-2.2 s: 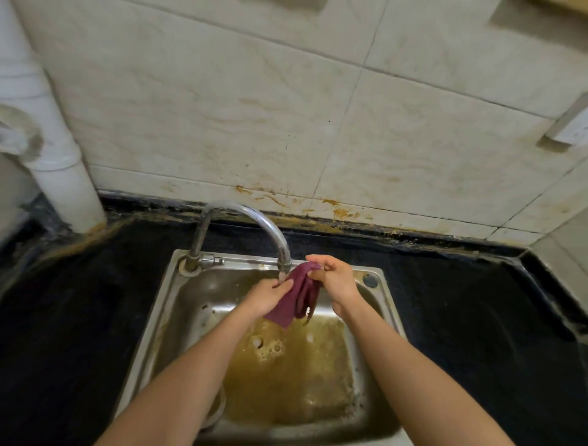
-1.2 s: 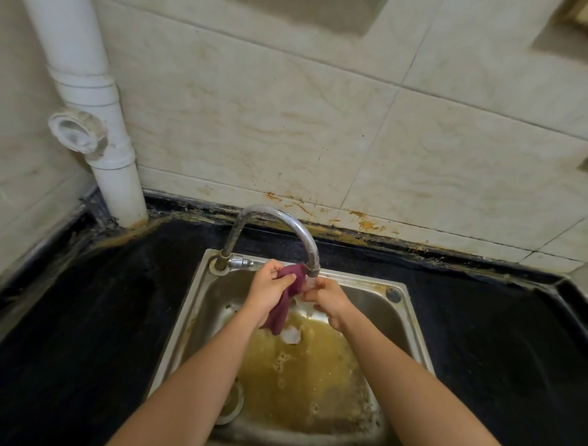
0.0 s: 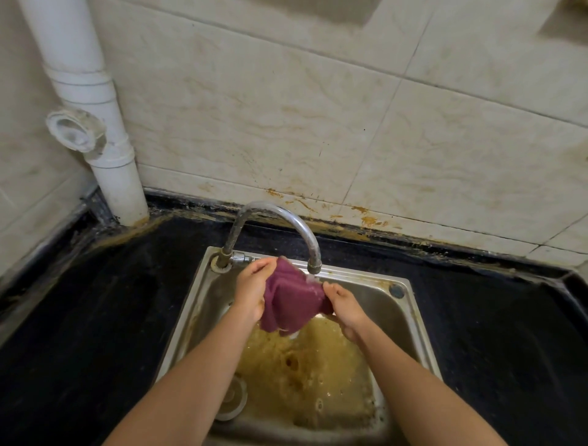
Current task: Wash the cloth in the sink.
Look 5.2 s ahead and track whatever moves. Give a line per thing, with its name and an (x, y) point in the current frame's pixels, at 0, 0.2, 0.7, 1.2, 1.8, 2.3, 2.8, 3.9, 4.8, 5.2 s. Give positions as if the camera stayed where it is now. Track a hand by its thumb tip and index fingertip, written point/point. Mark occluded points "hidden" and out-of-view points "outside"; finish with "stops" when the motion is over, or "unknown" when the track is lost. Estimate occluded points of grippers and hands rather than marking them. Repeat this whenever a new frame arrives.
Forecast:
purple cloth: (292, 297) (297, 303) (287, 293) (300, 302) (328, 287) (316, 283) (279, 301) (296, 298) (301, 291) (296, 300)
left hand: (277, 265)/(277, 260) (282, 287)/(285, 270) (287, 299)/(285, 289) (294, 279)/(296, 277) (319, 276)/(317, 282) (289, 291)/(294, 295) (262, 281)/(271, 283) (286, 276)/(296, 278) (283, 267)/(292, 273) (293, 285)/(290, 273)
right hand: (321, 284)/(313, 293) (305, 272)/(301, 276) (297, 270)/(299, 269) (325, 296)/(318, 285) (357, 263)/(360, 264) (346, 274)/(348, 262) (315, 278)/(320, 289) (309, 274)/(299, 279) (319, 267)/(309, 281) (299, 275)/(295, 280)

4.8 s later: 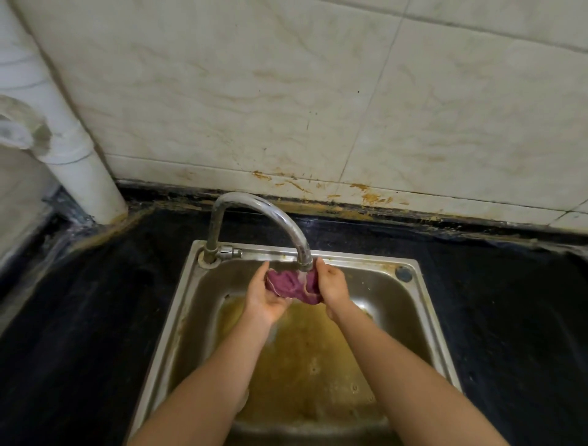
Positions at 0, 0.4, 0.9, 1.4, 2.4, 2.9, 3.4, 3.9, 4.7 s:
purple cloth: (295, 285) (289, 298) (290, 298) (304, 297) (288, 298) (292, 304) (297, 310) (303, 318) (328, 342)
left hand: (274, 261)/(285, 266) (285, 281)/(280, 269) (265, 271)/(264, 267) (295, 273)/(303, 281) (244, 252)/(242, 263) (251, 246)/(253, 248) (251, 229)/(253, 231) (265, 254)/(267, 251) (276, 327)/(285, 327)
right hand: (314, 257)/(304, 273) (291, 269)/(287, 275) (300, 280)/(302, 285) (319, 266)/(315, 266) (295, 271)/(293, 272) (300, 274)/(299, 278) (303, 278)/(302, 282) (307, 288)/(305, 292) (365, 303)/(361, 312)

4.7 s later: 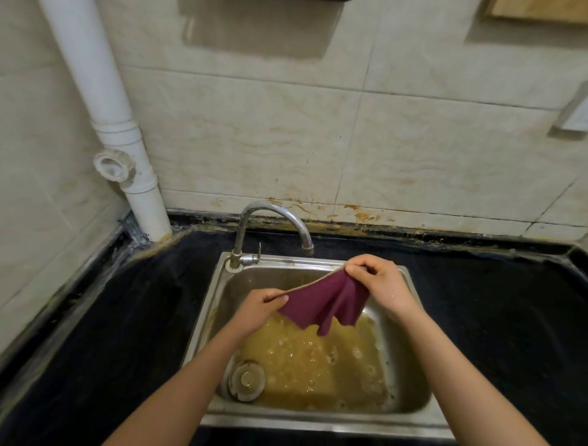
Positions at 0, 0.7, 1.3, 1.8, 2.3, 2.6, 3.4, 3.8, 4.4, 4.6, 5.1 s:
purple cloth: (323, 301) (318, 321) (311, 328) (303, 318) (301, 323) (296, 310) (299, 324) (300, 324) (311, 318) (312, 311) (316, 314)
left hand: (286, 298)/(293, 299) (303, 292)/(313, 282) (302, 304)/(316, 299) (287, 288)/(302, 286) (302, 322)/(309, 288) (293, 298)/(300, 288) (284, 311)/(289, 307) (284, 312)/(283, 298) (317, 342)/(315, 289) (307, 330)/(312, 323) (327, 335)/(316, 331)
right hand: (346, 266)/(341, 268) (344, 294)/(344, 299) (326, 300)/(318, 295) (326, 299)/(333, 301) (310, 301)/(297, 300) (326, 317)/(314, 310) (309, 333)/(296, 313) (313, 335)/(315, 306) (310, 321)/(312, 305) (318, 315)/(312, 294) (317, 300)/(317, 295)

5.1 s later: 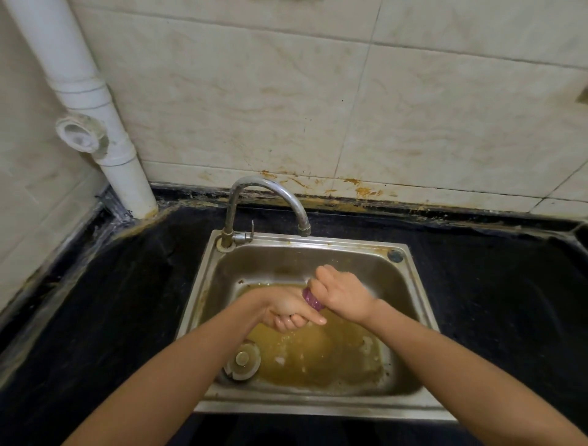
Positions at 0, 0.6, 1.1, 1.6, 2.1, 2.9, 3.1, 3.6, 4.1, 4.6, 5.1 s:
purple cloth: (312, 300) (308, 298) (305, 308) (304, 309) (305, 325) (306, 301) (303, 298) (311, 315) (332, 302) (327, 311) outside
left hand: (324, 322)/(313, 319) (286, 319)/(284, 304) (297, 327)/(295, 327) (307, 336)/(302, 339) (300, 314)/(295, 313) (304, 309)/(303, 295) (297, 289)/(295, 287) (299, 307)/(300, 282) (299, 309)/(298, 282) (315, 293)/(318, 286) outside
right hand: (314, 283)/(314, 279) (311, 322)/(327, 311) (309, 317)/(305, 289) (313, 295)/(315, 291) (312, 345)/(312, 341) (314, 305)/(317, 287) (299, 312)/(304, 271) (300, 319)/(318, 316) (329, 285)/(337, 284) (319, 304)/(331, 294) outside

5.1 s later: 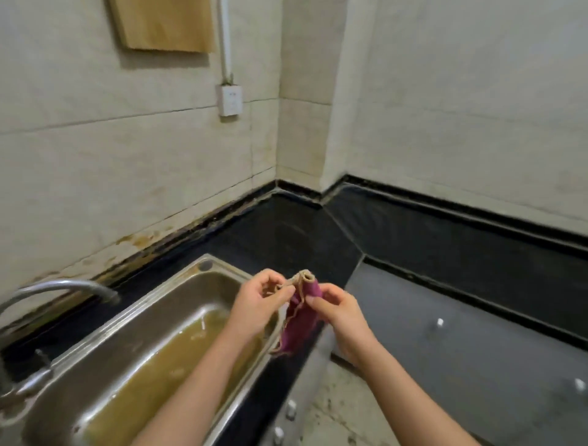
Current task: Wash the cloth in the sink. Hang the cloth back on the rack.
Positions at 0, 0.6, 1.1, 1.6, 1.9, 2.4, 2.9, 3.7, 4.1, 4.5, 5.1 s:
purple cloth: (300, 311) outside outside outside outside outside hidden outside outside outside outside
left hand: (294, 291)/(287, 289) outside outside outside outside outside unknown
right hand: (303, 301)/(300, 293) outside outside outside outside outside unknown

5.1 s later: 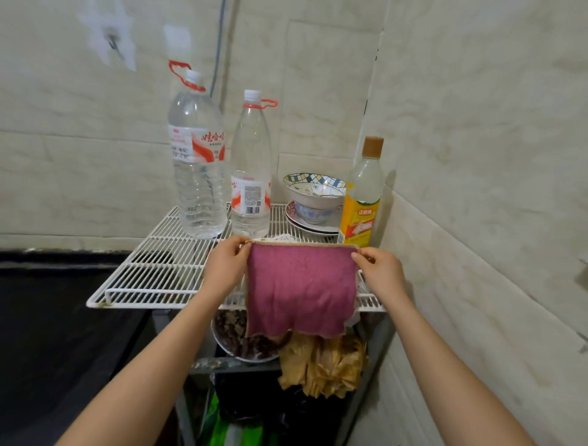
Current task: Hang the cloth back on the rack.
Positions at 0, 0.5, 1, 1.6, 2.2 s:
purple cloth: (301, 289) (299, 300) (298, 303) (315, 305) (318, 317)
left hand: (247, 240)/(253, 242) (224, 302)/(232, 309) (250, 320)/(249, 295) (283, 310)/(264, 277) (275, 315)/(278, 323)
right hand: (353, 250)/(352, 258) (381, 294)/(379, 291) (337, 308)/(353, 276) (359, 310)/(362, 307) (360, 318)/(360, 318)

